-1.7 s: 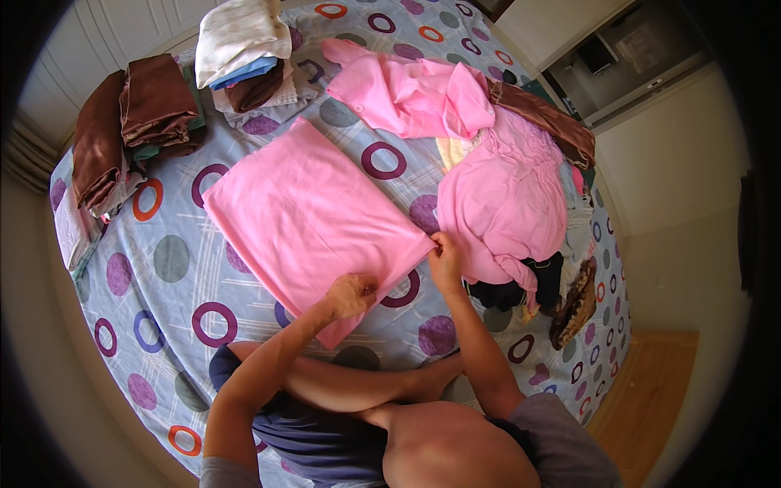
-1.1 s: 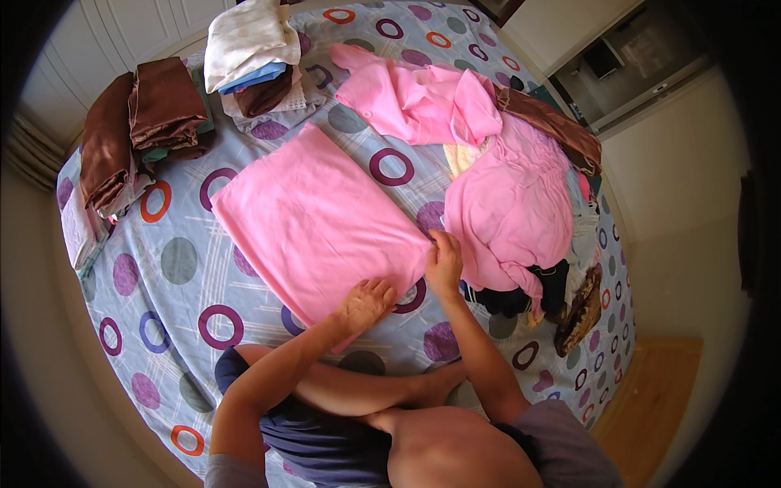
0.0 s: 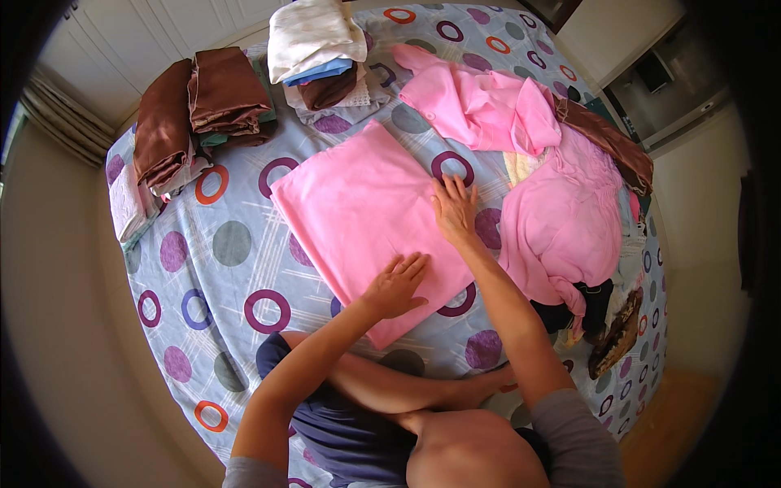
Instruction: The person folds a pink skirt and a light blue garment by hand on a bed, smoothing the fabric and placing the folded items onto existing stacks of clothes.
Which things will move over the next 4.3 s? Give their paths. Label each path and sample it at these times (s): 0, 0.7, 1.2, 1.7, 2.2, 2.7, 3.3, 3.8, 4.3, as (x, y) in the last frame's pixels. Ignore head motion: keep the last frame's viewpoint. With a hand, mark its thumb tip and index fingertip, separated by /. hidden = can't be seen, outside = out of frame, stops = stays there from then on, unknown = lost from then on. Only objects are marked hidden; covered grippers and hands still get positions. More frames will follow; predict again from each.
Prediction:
pink skirt: (371, 227) (371, 227) (371, 227) (371, 227) (371, 227) (371, 227) (388, 225) (375, 229) (373, 221)
left hand: (424, 299)/(424, 262) (355, 210)/(329, 174) (351, 203)/(311, 169) (360, 228)/(334, 196) (394, 285)/(367, 248) (376, 314)/(366, 286) (387, 314)/(387, 306) (377, 316)/(375, 312) (382, 305)/(379, 291)
right hand: (425, 201)/(426, 180) (379, 166)/(379, 141) (356, 159)/(368, 133) (371, 218)/(370, 189) (432, 257)/(432, 233) (479, 242)/(479, 224) (478, 253)/(482, 244) (484, 249)/(483, 247) (467, 239)/(473, 237)

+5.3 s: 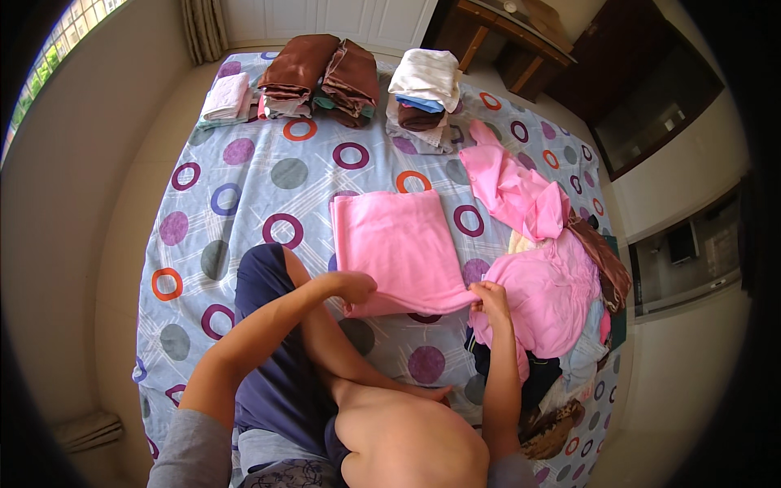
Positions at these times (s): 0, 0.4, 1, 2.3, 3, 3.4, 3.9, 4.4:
left hand: (359, 296)/(365, 295) (346, 262)/(346, 264) (352, 253)/(352, 244) (380, 294)/(379, 262) unknown
right hand: (473, 286)/(470, 288) (456, 248)/(456, 249) (458, 239)/(454, 232) (431, 261)/(436, 246) (445, 253)/(459, 241) (391, 266)/(398, 245) (441, 254)/(458, 243) (392, 266)/(400, 246)

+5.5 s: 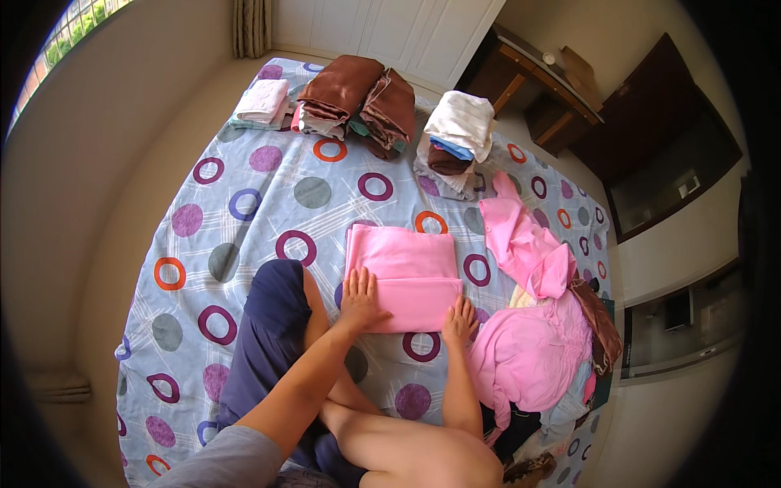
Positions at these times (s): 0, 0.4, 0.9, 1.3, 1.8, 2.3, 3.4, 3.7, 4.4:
pink skirt: (403, 278) (403, 278) (404, 276) (402, 279) (400, 295) (400, 285) (395, 289) stops
left hand: (390, 314)/(372, 274) (377, 333)/(382, 306) (379, 314)/(385, 297) (367, 306)/(377, 303) (352, 290)/(365, 289) (364, 253)/(361, 249) (358, 256)/(351, 237) (409, 283)/(409, 261) (387, 278)/(367, 255)
right hand: (448, 309)/(462, 296) (454, 331)/(453, 309) (451, 319)/(447, 300) (458, 328)/(450, 311) (460, 329)/(458, 323) (466, 281)/(462, 280) (450, 290)/(453, 297) (416, 273)/(423, 259) (410, 288)/(427, 276)

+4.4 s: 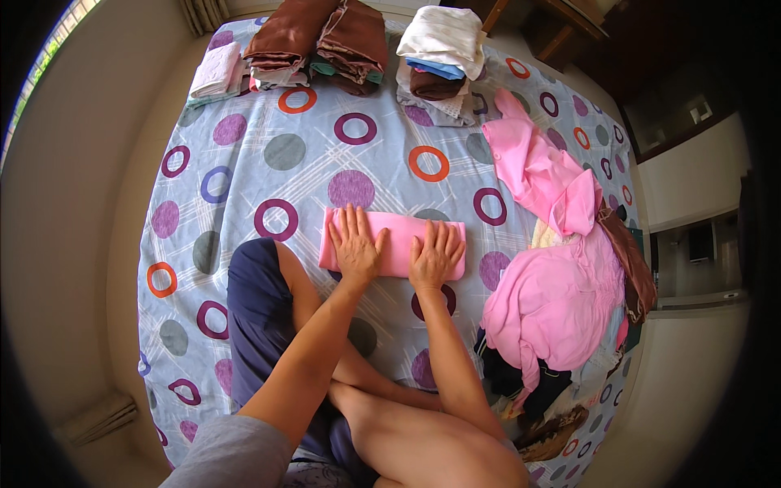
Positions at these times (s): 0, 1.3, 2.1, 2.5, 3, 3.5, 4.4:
left hand: (387, 232)/(360, 209) (410, 257)/(410, 223) (391, 248)/(377, 219) (362, 226)/(331, 209) (383, 245)/(363, 215) (381, 247)/(357, 215) (399, 248)/(382, 216)
right hand: (415, 239)/(432, 223) (420, 250)/(437, 230) (396, 239)/(408, 218) (446, 242)/(459, 227) (456, 274)/(458, 265) (463, 262)/(462, 265) (404, 237)/(416, 221)

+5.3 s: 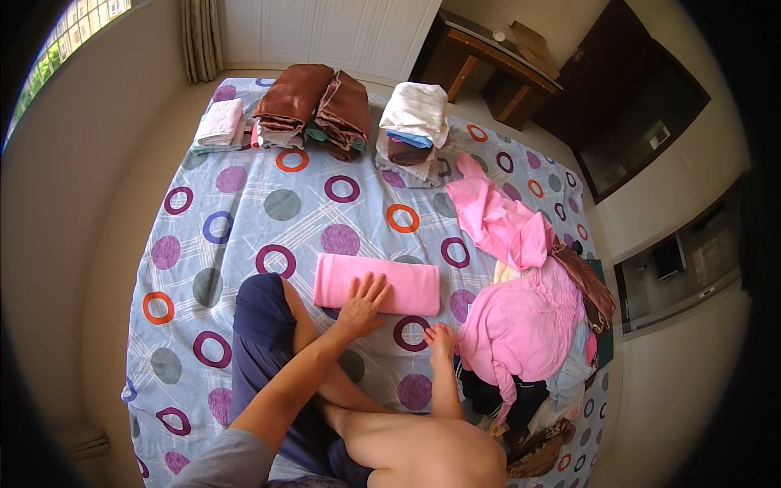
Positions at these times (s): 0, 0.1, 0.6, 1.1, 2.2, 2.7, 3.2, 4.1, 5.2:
pink skirt: (377, 283) (377, 283) (379, 281) (384, 245) (362, 285) (382, 266) (242, 172) (227, 115) (227, 115)
left hand: (380, 319)/(391, 284) (375, 317)/(389, 285) (381, 311)/(387, 275) (383, 247)/(379, 243) (334, 235)/(339, 242) (171, 275)/(154, 275) (162, 301)/(142, 292) (164, 309)/(145, 297) (221, 248)/(212, 222)
right hand: (436, 324)/(437, 323) (435, 316)/(431, 317) (431, 287)/(432, 285) (393, 274)/(414, 249) (383, 308)/(382, 291) (400, 275)/(402, 253) (249, 156)/(247, 149) (250, 159)/(253, 145) (538, 363)/(548, 356)

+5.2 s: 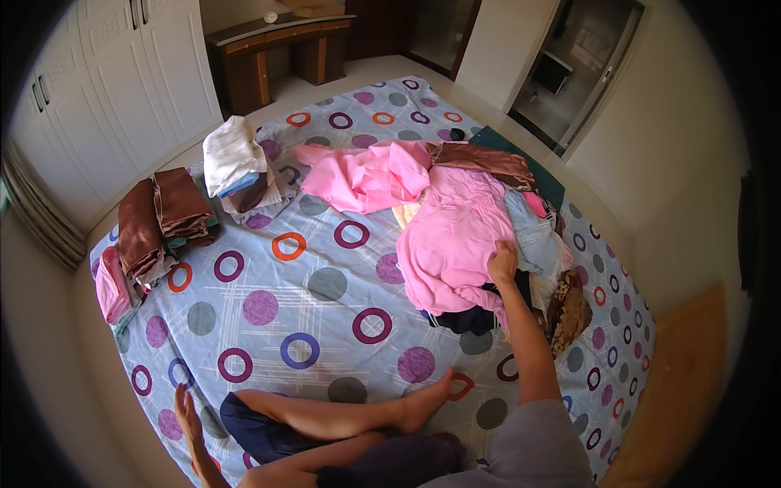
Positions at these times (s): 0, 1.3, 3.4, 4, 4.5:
light blue garment: (533, 238) (522, 231) (354, 248) (290, 318) (269, 321)
left hand: (191, 394)/(169, 382) (435, 395)/(448, 375) (322, 290)/(313, 273) (234, 293)/(244, 282) (175, 305)/(171, 289)
right hand: (494, 254)/(497, 242) (519, 254)/(522, 250) (407, 25)/(390, 39) (327, 341)/(321, 323) (332, 316)/(339, 289)

